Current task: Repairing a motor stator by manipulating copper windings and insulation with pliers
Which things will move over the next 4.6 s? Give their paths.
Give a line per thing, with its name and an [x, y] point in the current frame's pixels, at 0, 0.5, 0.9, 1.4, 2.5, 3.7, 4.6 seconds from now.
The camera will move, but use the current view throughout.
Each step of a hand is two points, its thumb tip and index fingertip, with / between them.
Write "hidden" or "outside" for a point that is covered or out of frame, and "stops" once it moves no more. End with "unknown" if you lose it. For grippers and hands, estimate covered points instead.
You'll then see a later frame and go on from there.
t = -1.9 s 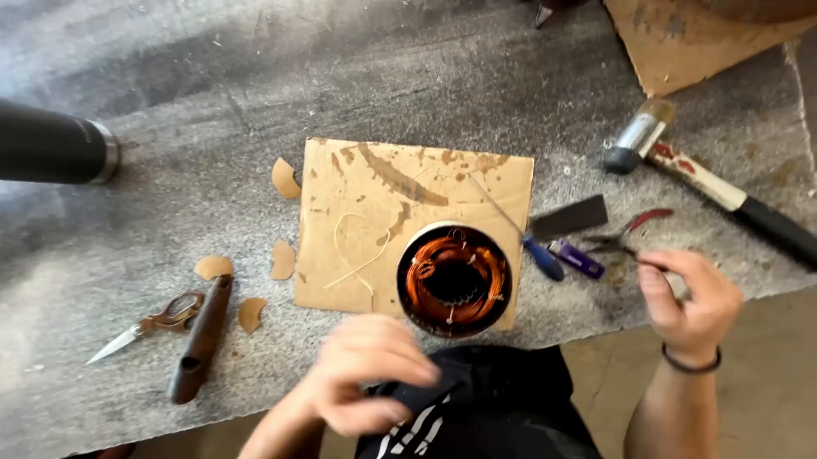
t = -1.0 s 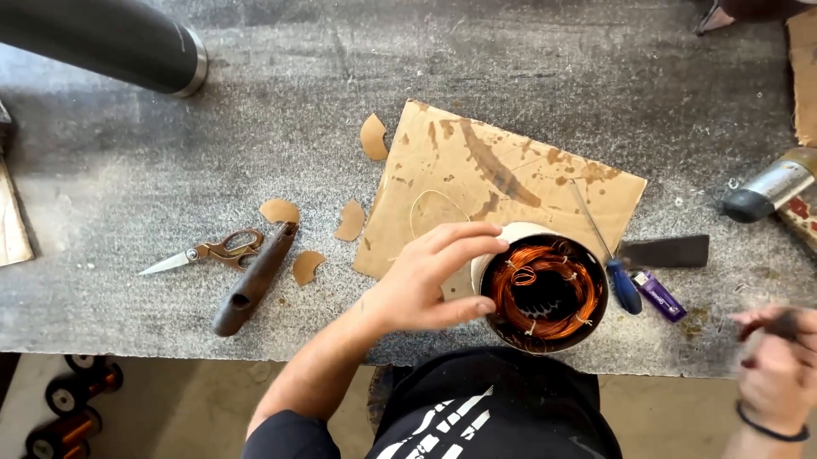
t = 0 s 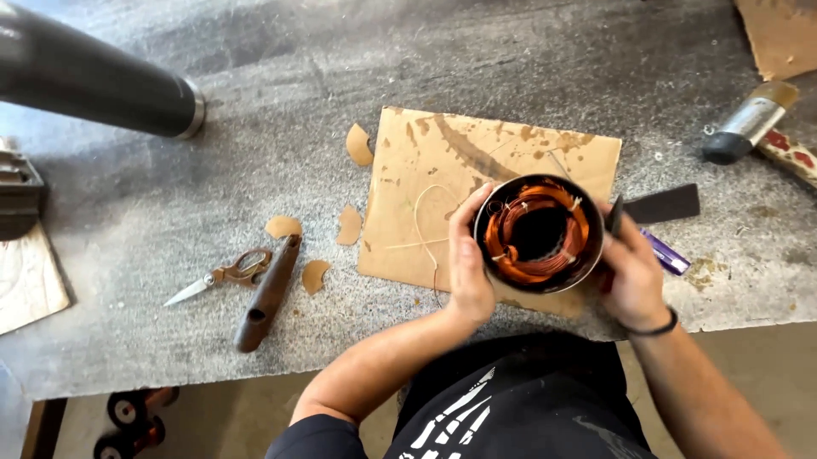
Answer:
motor stator with copper windings: [539, 235] [554, 241] [565, 238] [563, 236] [563, 238] [569, 239] [579, 234]
red-handled needle-nose pliers: [613, 229] [676, 175] [662, 345] [617, 357] [611, 315] [595, 303] [593, 359]
left hand: [457, 242]/[481, 195] [493, 314]/[489, 275] [568, 289]/[584, 259] [575, 275]/[574, 265] [560, 287]/[563, 282] [562, 282]/[566, 283] [589, 391]/[595, 353]
right hand: [585, 224]/[580, 192] [654, 196]/[661, 139] [645, 372]/[632, 315] [630, 368]/[598, 329] [643, 300]/[640, 293] [619, 287]/[617, 300] [595, 356]/[580, 336]

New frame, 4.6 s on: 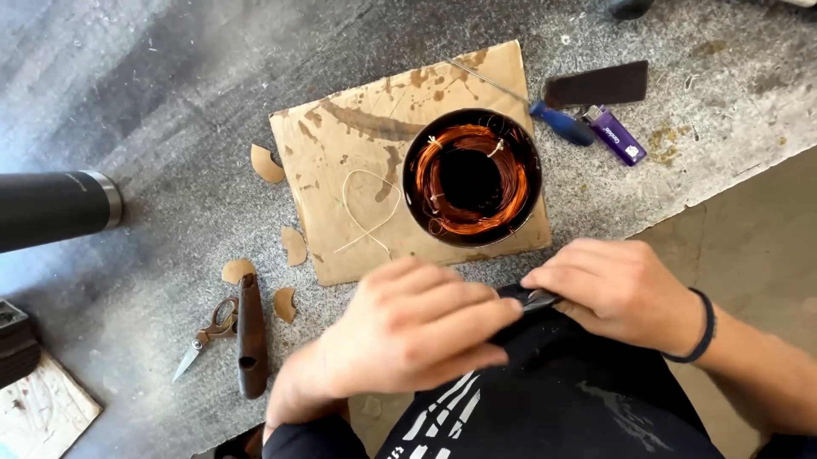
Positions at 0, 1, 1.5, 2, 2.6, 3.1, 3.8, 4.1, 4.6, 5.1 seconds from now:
red-handled needle-nose pliers: [545, 298] [598, 240] [599, 238] [573, 207] [557, 220] [547, 211] [548, 205] [571, 293] [580, 309] [598, 245]
left hand: [512, 351]/[513, 306] [529, 235]/[535, 221] [520, 219]/[521, 224] [519, 222]/[517, 224] [515, 222]/[512, 226] [507, 219]/[514, 217] [507, 218]/[505, 223] [507, 217]/[504, 219] [547, 353]/[554, 317] [305, 221]/[315, 206]
right hand: [544, 296]/[527, 279] [603, 226]/[582, 209] [607, 226]/[593, 210] [607, 175]/[588, 168] [582, 178]/[578, 174] [595, 159]/[606, 202] [539, 226]/[573, 178] [565, 310]/[574, 253] [589, 314]/[556, 278] [602, 260]/[562, 231]

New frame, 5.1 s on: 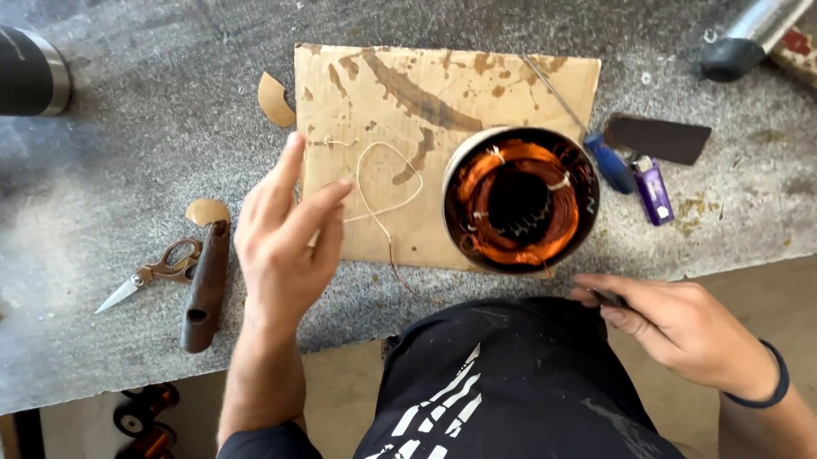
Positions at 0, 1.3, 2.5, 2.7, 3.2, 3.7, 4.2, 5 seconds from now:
red-handled needle-nose pliers: [610, 300] [630, 283] [599, 278] [598, 280] [586, 261] [569, 383] [575, 328] [613, 380]
left hand: [329, 198]/[346, 186] [563, 270]/[553, 271] [568, 281]/[564, 277] [569, 284]/[563, 278] [566, 263]/[559, 270] [560, 275]/[555, 267] [538, 382]/[549, 340] [318, 233]/[327, 239]
right hand: [609, 315]/[579, 275] [668, 265]/[637, 245] [625, 241]/[637, 253] [639, 253]/[628, 231] [651, 229]/[661, 276] [560, 370]/[589, 345] [589, 325]/[579, 309] [588, 392]/[551, 374]

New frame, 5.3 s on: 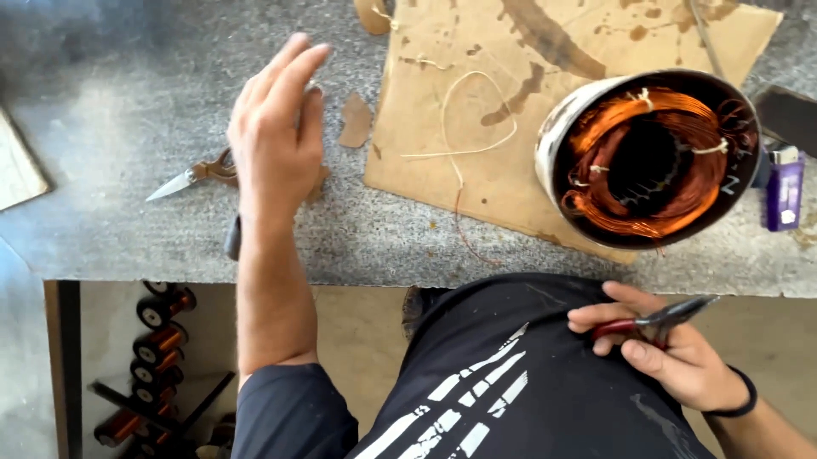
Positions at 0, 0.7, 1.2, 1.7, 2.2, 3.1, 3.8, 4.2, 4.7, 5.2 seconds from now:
motor stator with copper windings: [651, 159] [652, 158] [668, 157] [672, 156] [689, 159] [684, 155] [674, 151] stops
red-handled needle-nose pliers: [657, 321] [741, 263] [733, 238] [729, 246] [707, 253] [708, 254] [735, 253] [743, 247] [753, 257] [723, 262]
left hand: [312, 89]/[320, 45] [632, 207]/[675, 183] [660, 194]/[638, 215] [641, 221]/[637, 210] [663, 221]/[652, 216] [608, 220]/[628, 188] [600, 228]/[629, 186] [599, 231]/[626, 184] [593, 231]/[624, 183] [601, 224]/[622, 183]
right hand: [629, 345]/[604, 288] [815, 248]/[787, 225] outside outside [814, 241]/[796, 247] [781, 261]/[803, 233] [805, 249]/[790, 227] [800, 215]/[793, 220] [802, 230]/[804, 225] [797, 250]/[814, 233]

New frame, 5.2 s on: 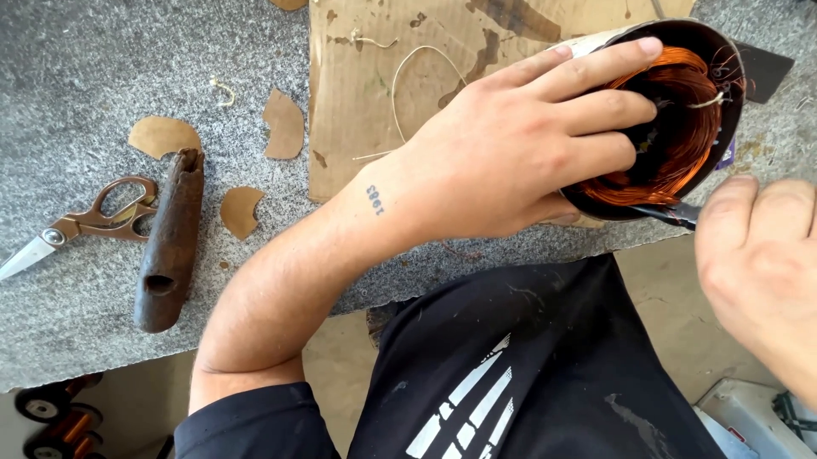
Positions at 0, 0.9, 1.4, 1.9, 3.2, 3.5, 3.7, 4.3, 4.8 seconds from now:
red-handled needle-nose pliers: [687, 217] [680, 216] [696, 207] [705, 219] [704, 204] [709, 198] [709, 200] [751, 215] [718, 215]
left hand: [586, 206]/[608, 161] [582, 224]/[611, 160] [587, 206]/[614, 158] [588, 206]/[613, 160] [593, 226]/[621, 161] [587, 222]/[619, 159] [591, 216]/[618, 158] [586, 214]/[629, 159] [591, 205]/[625, 161]
right hand: [752, 195]/[762, 176] [760, 215]/[760, 212] [767, 185]/[740, 191] [782, 210]/[756, 183] [783, 188]/[770, 220] [769, 157]/[761, 193] [770, 157]/[742, 171] [782, 209]/[748, 176] [806, 208]/[781, 185]

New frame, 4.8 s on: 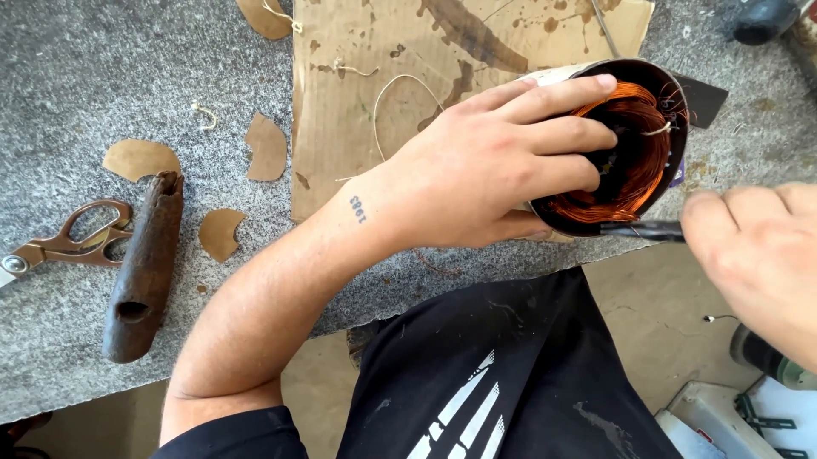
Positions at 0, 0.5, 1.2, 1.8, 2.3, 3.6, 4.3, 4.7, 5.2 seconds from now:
red-handled needle-nose pliers: [666, 231] [717, 233] [662, 209] [651, 219] [665, 205] [650, 213] [628, 217] [627, 211] [629, 291]
left hand: [554, 225]/[581, 186] [638, 200]/[625, 216] [643, 235]/[621, 236] [538, 296]/[529, 299] [427, 204]/[436, 201] [519, 240]/[514, 233] [504, 238]/[498, 229] [508, 231]/[500, 227] [583, 306]/[603, 261]
right hand: [739, 224]/[716, 204] [731, 241]/[718, 210] [678, 213]/[682, 203] [678, 227]/[667, 204] [724, 209]/[692, 173] [750, 243]/[726, 230] [686, 214]/[688, 231] [667, 188]/[683, 207] [646, 287]/[680, 285]

